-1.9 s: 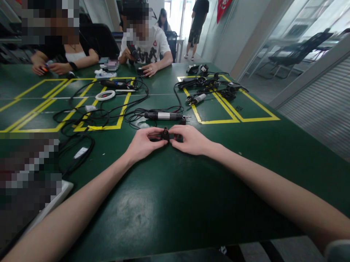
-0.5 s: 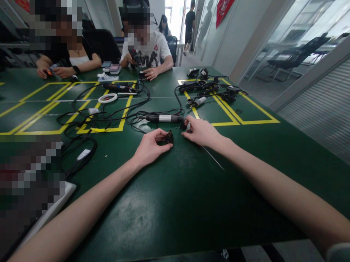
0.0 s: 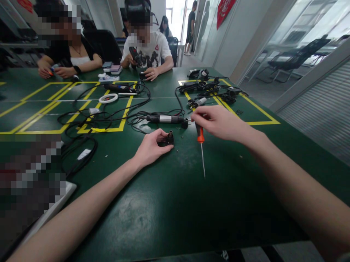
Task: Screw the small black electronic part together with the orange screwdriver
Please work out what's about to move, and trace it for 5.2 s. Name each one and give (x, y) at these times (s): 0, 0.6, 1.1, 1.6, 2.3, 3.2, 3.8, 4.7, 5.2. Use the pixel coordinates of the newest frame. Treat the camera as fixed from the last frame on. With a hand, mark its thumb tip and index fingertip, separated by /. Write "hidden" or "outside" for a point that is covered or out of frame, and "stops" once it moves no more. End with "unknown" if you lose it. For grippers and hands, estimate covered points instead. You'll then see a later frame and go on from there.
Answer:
orange and black screwdriver: (201, 138) (185, 120) (176, 118) (173, 119) (174, 119) stops
left hand: (175, 147)/(170, 141) (176, 146)/(170, 142) (175, 146)/(170, 143) (176, 145)/(168, 143) (176, 147)/(172, 144) (174, 148)/(174, 140) (174, 147)/(176, 140) (173, 147)/(174, 138) (177, 147)/(177, 141)
right hand: (190, 118)/(193, 126) (187, 102)/(179, 101) (178, 103)/(159, 94) (171, 109)/(152, 88) (165, 115)/(158, 101) (170, 110)/(164, 91) (170, 110)/(164, 86) (169, 110)/(163, 89) (169, 110)/(163, 89)

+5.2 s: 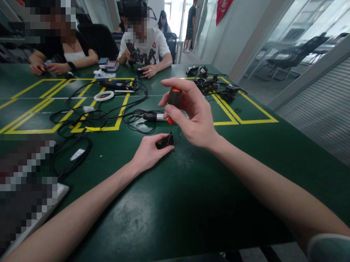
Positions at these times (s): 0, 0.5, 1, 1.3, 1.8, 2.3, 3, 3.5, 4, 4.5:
left hand: (174, 146)/(174, 140) (173, 147)/(176, 139) (171, 147)/(172, 141) (170, 147)/(169, 143) (170, 148)/(165, 147) (171, 150)/(165, 150) (172, 151)/(160, 152) (172, 151)/(173, 136) (164, 150)/(175, 144) (165, 142)/(175, 144)
right hand: (165, 108)/(159, 85) (165, 108)/(159, 86) (166, 108)/(160, 87) (166, 108)/(160, 87) (164, 107)/(162, 89) (171, 104)/(161, 87) (175, 101)/(161, 87) (173, 102)/(163, 87) (167, 109)/(161, 100) (168, 107)/(158, 95)

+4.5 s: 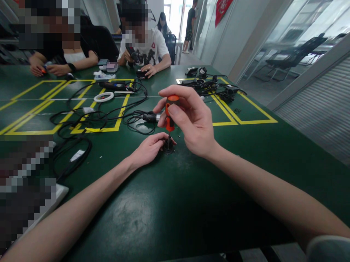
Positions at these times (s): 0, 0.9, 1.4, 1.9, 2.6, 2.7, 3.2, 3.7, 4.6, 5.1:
small black electronic part: (168, 145) (168, 146) (167, 145) (168, 146) (166, 146) (167, 146) (166, 147) (170, 153) (175, 149) (175, 149)
orange and black screwdriver: (170, 124) (171, 124) (171, 124) (172, 125) (172, 125) (172, 126) (171, 126) (180, 133) (189, 126) (190, 125)
left hand: (165, 143)/(174, 145) (166, 142)/(173, 145) (164, 141)/(170, 145) (163, 149)/(171, 145) (162, 149)/(170, 145) (163, 152)/(170, 145) (163, 150)/(169, 145) (174, 164)/(173, 152) (174, 158)/(179, 146) (169, 153)/(178, 148)
right hand: (167, 109)/(157, 97) (168, 107)/(158, 96) (169, 108)/(159, 97) (167, 108)/(162, 96) (168, 108)/(161, 97) (168, 109)/(161, 97) (169, 110)/(159, 98) (175, 119)/(166, 106) (190, 111)/(184, 99) (193, 113)/(183, 96)

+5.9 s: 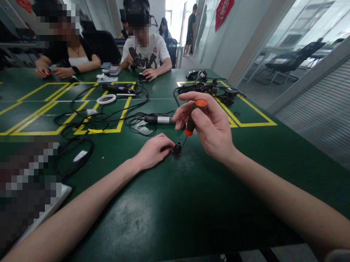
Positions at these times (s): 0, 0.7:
right hand: (193, 112)/(179, 101) (204, 106)/(177, 105)

